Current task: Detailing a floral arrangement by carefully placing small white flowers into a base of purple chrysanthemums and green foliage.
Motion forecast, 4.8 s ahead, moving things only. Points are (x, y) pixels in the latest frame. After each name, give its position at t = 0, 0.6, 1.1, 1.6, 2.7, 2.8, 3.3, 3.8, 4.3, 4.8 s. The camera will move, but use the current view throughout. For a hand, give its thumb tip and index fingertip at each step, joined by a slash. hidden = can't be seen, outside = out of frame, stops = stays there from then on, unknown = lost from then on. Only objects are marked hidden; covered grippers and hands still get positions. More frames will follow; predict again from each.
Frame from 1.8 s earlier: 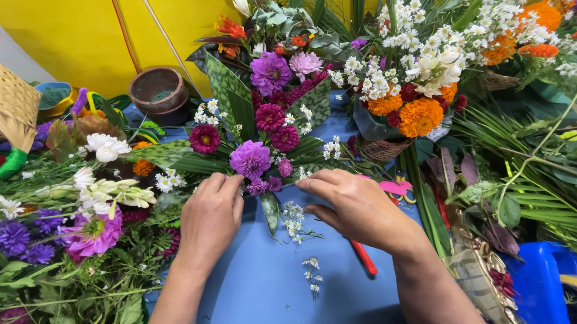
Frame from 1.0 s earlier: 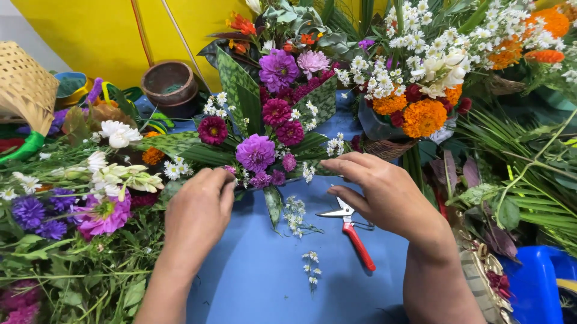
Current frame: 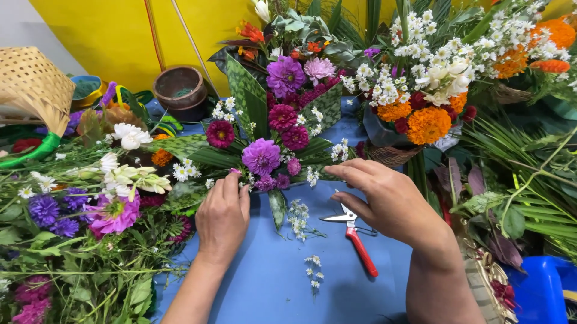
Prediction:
small white flower sprig: (248, 180) (252, 183) (244, 173) (232, 157) (237, 159) (239, 159) (238, 159) (239, 158) (237, 156) (237, 152)
left hand: (246, 187)/(239, 179) (242, 188)/(243, 184) (228, 182)/(231, 181) (220, 166)/(221, 164) (227, 166)/(228, 165) (229, 167)/(230, 165) (228, 169)/(228, 167) (229, 164)/(234, 149) (224, 164)/(228, 152) (230, 167)/(229, 148)
right hand: (334, 194)/(326, 169) (332, 196)/(324, 174) (330, 196)/(324, 173) (330, 198)/(324, 174) (326, 201)/(319, 179) stops

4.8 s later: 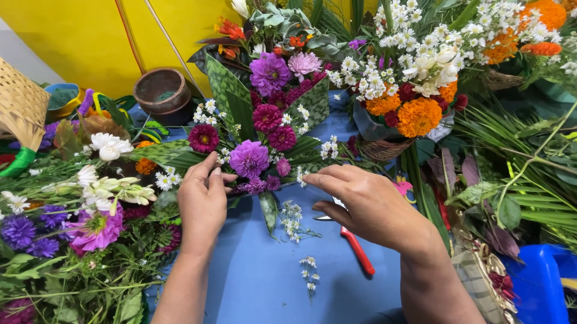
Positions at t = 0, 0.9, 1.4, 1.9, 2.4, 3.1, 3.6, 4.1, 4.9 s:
small bunch of white daisies: (290, 212) (290, 212) (290, 212) (290, 212) (287, 219) (286, 189) (266, 184) (244, 177) (276, 186)
left hand: (215, 172)/(214, 153) (217, 178)/(213, 159) (225, 177)/(223, 161) (190, 169)/(189, 155) (188, 174)/(186, 157) (286, 208)/(281, 174) (263, 196)/(263, 163) (244, 188)/(246, 161) (275, 200)/(280, 170)
right hand: (315, 203)/(307, 183) (313, 204)/(306, 185) (314, 210)/(312, 197) (311, 214)/(302, 212) (310, 214)/(305, 214) (303, 192)/(310, 198) (313, 222)/(314, 222) (312, 229)/(319, 229) (314, 216)/(308, 209)

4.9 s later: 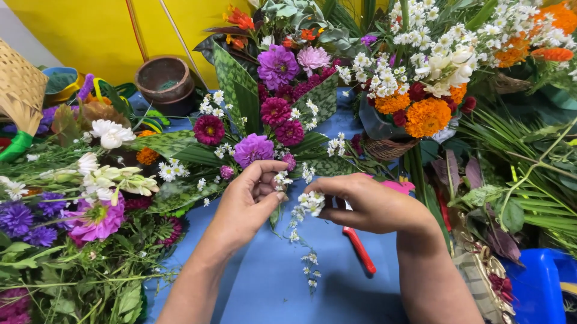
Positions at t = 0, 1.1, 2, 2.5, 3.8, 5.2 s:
small bunch of white daisies: (283, 181) (300, 181) (298, 183) (292, 179) (242, 131) (237, 139)
left hand: (280, 195)/(285, 165) (289, 191)/(296, 171) (290, 190)/(295, 175) (285, 185)/(292, 171) (234, 139)/(236, 125) (233, 143)/(233, 139)
right hand: (320, 212)/(314, 205) (302, 193)/(300, 181) (298, 191)/(302, 185) (298, 186)/(292, 155) (261, 135)/(238, 114) (252, 134)/(243, 135)

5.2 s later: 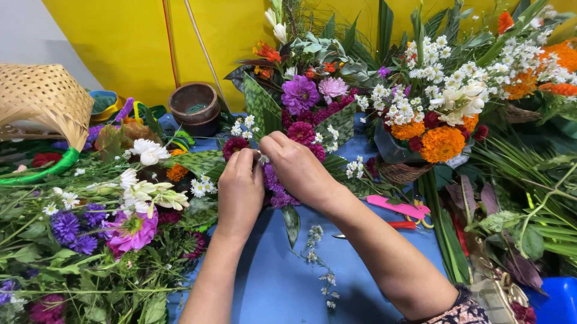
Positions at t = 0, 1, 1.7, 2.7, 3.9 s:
left hand: (257, 163)/(258, 159) (250, 169)/(257, 157) (245, 172)/(255, 156) (247, 178)/(256, 157) (240, 176)/(252, 157)
right hand: (276, 155)/(268, 156) (281, 157)/(273, 162) (281, 159)/(268, 159) (280, 165)/(271, 162) (343, 214)/(341, 209)

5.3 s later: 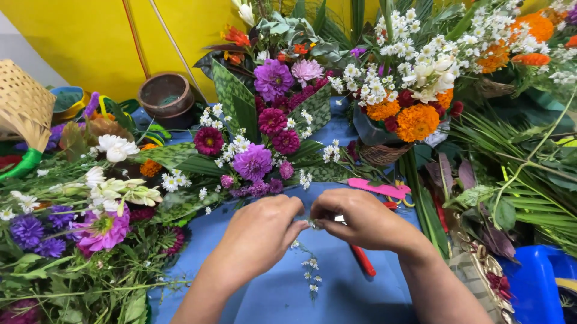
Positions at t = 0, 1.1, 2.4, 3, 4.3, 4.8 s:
small white flower sprig: (311, 224) (310, 187) hidden hidden hidden (252, 140)
left hand: (304, 227)/(290, 223) (291, 195)/(297, 203) (258, 189)/(256, 170) stops
right hand: (320, 223)/(316, 221) (315, 193)/(312, 186) (254, 126)/(258, 132) (250, 126)/(253, 131) (259, 134)/(262, 136) (265, 133)/(267, 129)

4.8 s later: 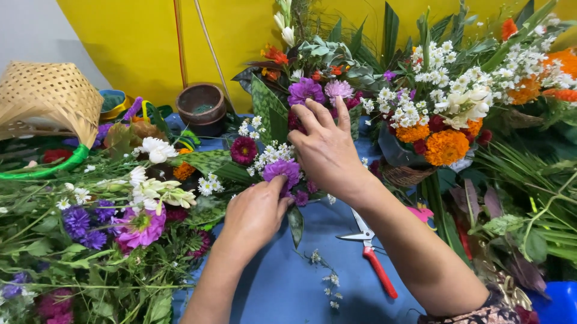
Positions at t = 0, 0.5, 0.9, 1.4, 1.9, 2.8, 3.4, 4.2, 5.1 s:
slender white daisy sprig: (333, 291) (333, 291) (333, 291) (333, 291) (333, 291) (332, 296) (333, 213) hidden hidden
left hand: (287, 202)/(284, 183) (287, 203)/(283, 184) (288, 203)/(285, 182) (268, 174)/(263, 155) (245, 170)/(245, 157) (253, 182)/(252, 163) (278, 200)/(275, 176) (290, 204)/(292, 179) (284, 199)/(286, 186)
right hand: (298, 146)/(299, 142) (293, 155)/(293, 156) (306, 158)/(306, 149) (355, 215)/(353, 207) (344, 240)/(346, 242) (336, 290)/(334, 283) (345, 217)/(345, 213) (311, 155)/(312, 163) (303, 155)/(304, 159)

